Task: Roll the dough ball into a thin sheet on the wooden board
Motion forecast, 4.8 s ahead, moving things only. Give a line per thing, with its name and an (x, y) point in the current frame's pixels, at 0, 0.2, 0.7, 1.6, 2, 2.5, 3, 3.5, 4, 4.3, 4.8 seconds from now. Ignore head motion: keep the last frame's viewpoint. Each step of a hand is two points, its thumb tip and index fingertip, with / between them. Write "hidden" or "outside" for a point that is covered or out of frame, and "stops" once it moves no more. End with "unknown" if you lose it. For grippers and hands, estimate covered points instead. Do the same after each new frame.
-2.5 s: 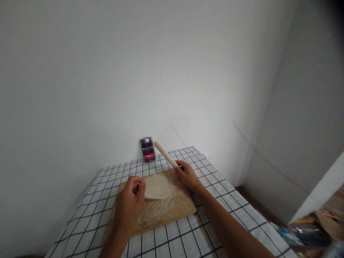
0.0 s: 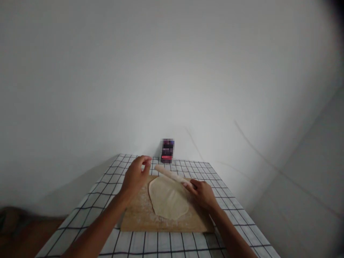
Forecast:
wooden rolling pin: (176, 178) (169, 192) (169, 192) (170, 193) (170, 191) (170, 206) (169, 191) (169, 194) (168, 200) (169, 191) (167, 196)
left hand: (150, 161)/(152, 160) (157, 179)/(160, 179) (159, 176)/(158, 171) (158, 183)/(159, 177) (160, 181)/(158, 174) (161, 194)/(161, 182) (160, 180)/(158, 172) (160, 184)/(159, 174) (158, 192)/(159, 182) (160, 175)/(157, 169) (157, 183)/(158, 173)
right hand: (184, 183)/(192, 193) (178, 188)/(189, 203) (178, 180)/(177, 180) (179, 180)/(176, 178) (175, 176)/(173, 174) (182, 213)/(180, 198) (173, 173)/(173, 172) (180, 184)/(178, 180) (178, 195)/(179, 191) (178, 176)/(178, 181) (180, 191)/(179, 184)

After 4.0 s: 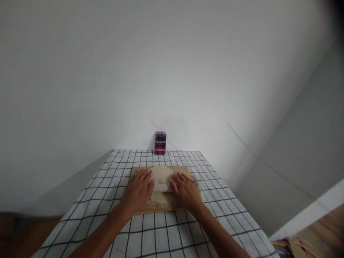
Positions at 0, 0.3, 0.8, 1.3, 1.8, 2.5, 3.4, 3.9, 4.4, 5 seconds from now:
wooden rolling pin: (162, 188) (163, 180) (161, 184) (159, 197) (160, 195) (161, 176) (168, 193) (170, 197) (168, 191) (171, 194)
left hand: (153, 181)/(153, 173) (154, 166)/(151, 162) (151, 174)/(151, 165) (144, 191)/(147, 178) (146, 192)/(146, 181) (152, 177)/(151, 169) (158, 187)/(158, 175) (159, 190)/(161, 176) (157, 189)/(157, 177) (163, 194)/(162, 180)
right hand: (171, 182)/(172, 179) (170, 166)/(171, 170) (172, 178)/(172, 173) (168, 200)/(170, 188) (174, 199)/(173, 198) (164, 161)/(165, 164) (181, 179)/(176, 174) (185, 190)/(179, 184) (174, 171)/(171, 168) (183, 179)/(178, 176)

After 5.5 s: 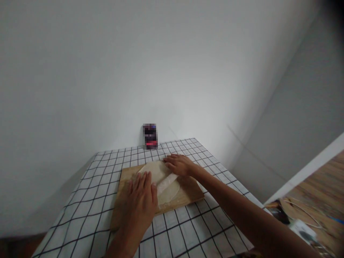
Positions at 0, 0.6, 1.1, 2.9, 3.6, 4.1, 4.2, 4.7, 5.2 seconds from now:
wooden rolling pin: (165, 183) (166, 182) (170, 190) (164, 179) (164, 177) (164, 175) (165, 175) (170, 187) (158, 172)
left hand: (153, 186)/(152, 173) (155, 185)/(153, 173) (160, 192)/(158, 176) (155, 179)/(152, 170) (155, 175)/(150, 167) (154, 173)/(149, 166) (155, 173)/(150, 166) (164, 192)/(161, 175) (150, 173)/(147, 166)
right hand: (166, 164)/(162, 160) (168, 163)/(165, 160) (180, 176)/(175, 170) (165, 161)/(165, 162) (163, 156)/(162, 157) unknown

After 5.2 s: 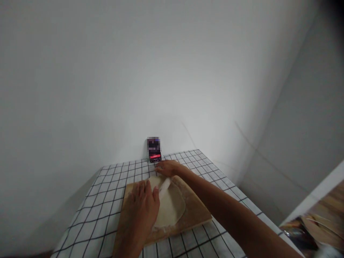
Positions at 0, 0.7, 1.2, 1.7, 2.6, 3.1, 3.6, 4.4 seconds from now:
wooden rolling pin: (163, 188) (176, 200) (163, 188) (168, 188) (178, 199) (168, 183) (184, 201) (162, 205)
left hand: (155, 190)/(151, 182) (174, 210)/(166, 191) unknown

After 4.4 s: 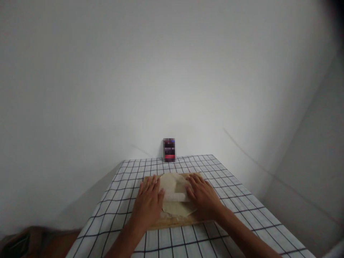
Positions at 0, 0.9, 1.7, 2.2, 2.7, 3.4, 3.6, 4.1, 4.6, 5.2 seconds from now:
wooden rolling pin: (175, 197) (177, 196) (174, 191) (173, 192) (173, 195) (174, 190) (175, 188) (175, 191) (172, 205) (175, 188)
left hand: (163, 190)/(160, 180) (165, 182)/(164, 174) (165, 178)/(165, 172) (166, 175)/(165, 170) (161, 187)/(163, 176) (164, 182)/(164, 176) (168, 170)/(168, 168) (162, 180)/(165, 173) (157, 218)/(161, 197) (169, 171)/(170, 167)
right hand: (187, 186)/(186, 183) (188, 185)/(186, 183) (187, 183)/(185, 179) (186, 185)/(183, 177) (182, 187)/(182, 180) (182, 179)/(182, 177) (185, 177)/(184, 174) (184, 183)/(182, 178) (181, 199)/(181, 190) (184, 181)/(182, 174)

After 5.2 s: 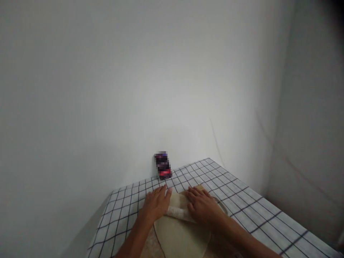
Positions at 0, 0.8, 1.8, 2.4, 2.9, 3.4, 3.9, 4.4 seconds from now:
wooden rolling pin: (180, 214) (177, 236) (182, 211) (178, 229) (178, 224) (181, 207) (175, 221) (174, 254)
left hand: (168, 193)/(170, 187) (158, 252)/(159, 224) (168, 195)/(169, 189) (163, 236)/(161, 215) (163, 224)/(162, 210) unknown
right hand: (189, 203)/(185, 193) (189, 221)/(186, 210) (189, 200)/(186, 195) (188, 217)/(187, 210) (185, 211)/(184, 207) (188, 196)/(185, 192) (185, 216)/(182, 205) (194, 251)/(186, 242)

